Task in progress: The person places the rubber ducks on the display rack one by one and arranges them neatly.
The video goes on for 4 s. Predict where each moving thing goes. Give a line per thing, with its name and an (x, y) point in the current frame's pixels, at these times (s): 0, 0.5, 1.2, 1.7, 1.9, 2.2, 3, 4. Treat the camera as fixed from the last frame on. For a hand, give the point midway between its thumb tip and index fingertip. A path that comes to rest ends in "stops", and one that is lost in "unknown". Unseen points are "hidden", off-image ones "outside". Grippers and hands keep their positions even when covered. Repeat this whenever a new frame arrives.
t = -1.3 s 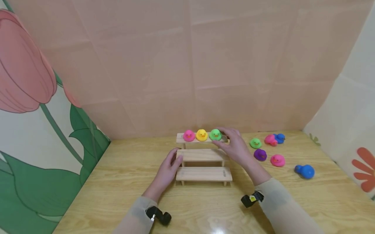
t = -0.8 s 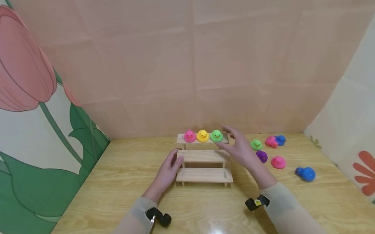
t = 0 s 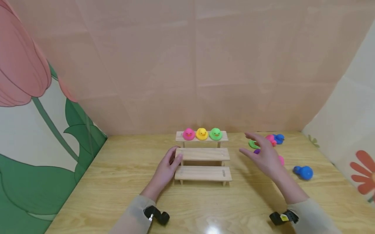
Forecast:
purple rubber duck: (257, 151) (257, 151) (257, 151) (259, 155) (258, 157) (257, 158) (255, 161) (250, 154)
right hand: (249, 141) (265, 150) (265, 152) (261, 155) (261, 157) (262, 158) (260, 161) (254, 154)

